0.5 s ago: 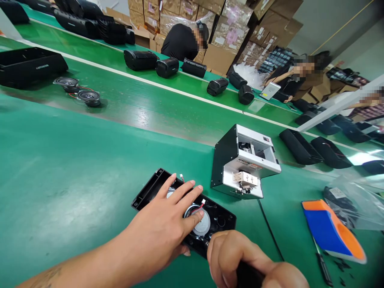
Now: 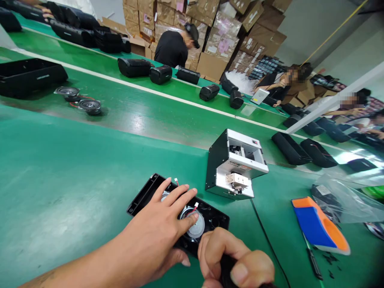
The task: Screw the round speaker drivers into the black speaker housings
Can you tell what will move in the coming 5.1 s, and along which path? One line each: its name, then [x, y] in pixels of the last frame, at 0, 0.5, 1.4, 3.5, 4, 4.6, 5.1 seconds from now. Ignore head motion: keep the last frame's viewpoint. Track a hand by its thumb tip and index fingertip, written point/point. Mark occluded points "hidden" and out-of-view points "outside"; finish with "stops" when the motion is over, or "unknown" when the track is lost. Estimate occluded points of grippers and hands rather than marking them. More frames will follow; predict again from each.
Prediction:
black electric screwdriver: [231, 274] outside [317, 255] [373, 198] [328, 254] [300, 218] [300, 238]
black speaker housing: [179, 216] [169, 210] [191, 230] [185, 219] [189, 225] [188, 227] [186, 223]
left hand: [192, 260]/[198, 219] [178, 234]/[173, 202] [174, 267]/[188, 204] [174, 230]/[181, 193] [179, 239]/[182, 192] [179, 246]/[182, 192] [180, 243]/[184, 191]
right hand: [205, 284]/[233, 285] [311, 191]/outside [251, 217]/[283, 186] [277, 171]/[333, 165] [293, 226]/[319, 242] [226, 206]/[254, 186] [217, 219]/[244, 205]

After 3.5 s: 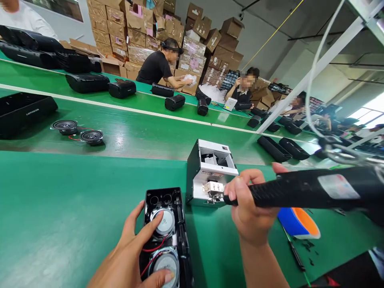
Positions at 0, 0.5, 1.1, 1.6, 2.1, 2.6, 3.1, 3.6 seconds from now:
black electric screwdriver: [306, 190] [275, 256] [254, 223] [256, 243] [257, 238] [311, 204] [290, 263] outside
black speaker housing: [167, 244] [170, 250] [169, 253] [167, 249] [165, 246] [165, 244] [168, 244] [170, 251]
left hand: [155, 260]/[160, 214] [160, 271]/[161, 213] [160, 279]/[161, 213] [161, 275]/[163, 212] [158, 274]/[162, 213] [153, 259]/[157, 212] [157, 245]/[157, 205] [160, 248]/[159, 206]
right hand: [238, 177]/[277, 164] [248, 233]/[269, 245] [195, 223]/[218, 197] [187, 240]/[208, 220] [184, 234]/[203, 213] [243, 180]/[289, 166] [205, 216]/[231, 192] [221, 283]/outside

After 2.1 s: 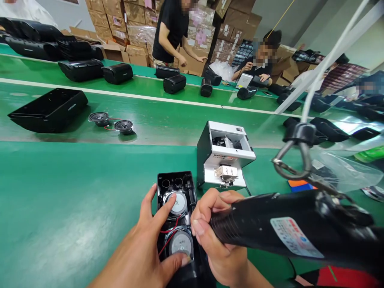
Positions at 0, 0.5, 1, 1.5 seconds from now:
black electric screwdriver: [282, 226] [364, 189] [335, 260] [283, 277]
left hand: [173, 249]/[173, 196] [168, 236]/[168, 196] [170, 225]/[168, 190] [173, 227]/[170, 190]
right hand: [196, 218]/[216, 198] [263, 162]/[331, 142] [219, 201]/[248, 175] [237, 266]/outside

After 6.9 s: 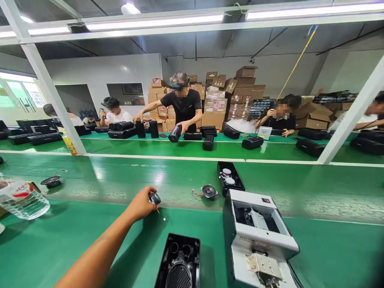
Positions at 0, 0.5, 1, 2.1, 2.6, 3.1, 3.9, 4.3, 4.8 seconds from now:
black electric screwdriver: hidden outside [376, 275] outside [237, 262] [247, 263] [229, 260] outside [346, 287]
black speaker housing: [179, 268] [179, 268] [179, 268] outside outside outside hidden hidden outside
round speaker driver: [154, 198] [162, 205] [175, 218] outside outside outside hidden hidden outside

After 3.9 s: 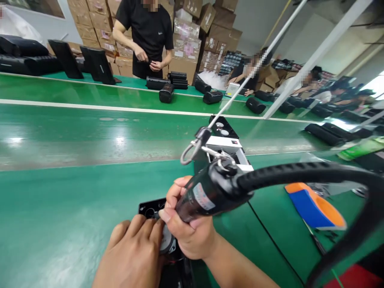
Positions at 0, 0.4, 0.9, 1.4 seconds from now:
black electric screwdriver: [204, 194] [374, 217] [309, 189] [243, 275]
black speaker housing: hidden hidden [167, 256] [172, 268]
right hand: [157, 214]/[175, 191] [262, 188]/[327, 161] [245, 188]/[277, 165] [209, 264]/[250, 231]

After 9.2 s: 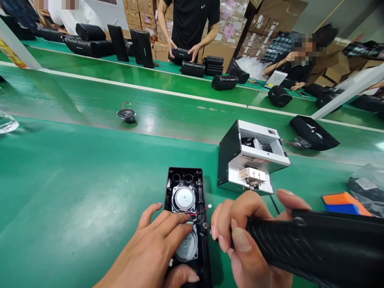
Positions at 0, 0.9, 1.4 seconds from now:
black speaker housing: [187, 226] [186, 211] [192, 220]
round speaker driver: [184, 199] [189, 198] [192, 198]
round speaker driver: [184, 243] [190, 239] [194, 243]
left hand: [185, 258]/[197, 232] [192, 221]/[192, 234] [252, 137]/[252, 141]

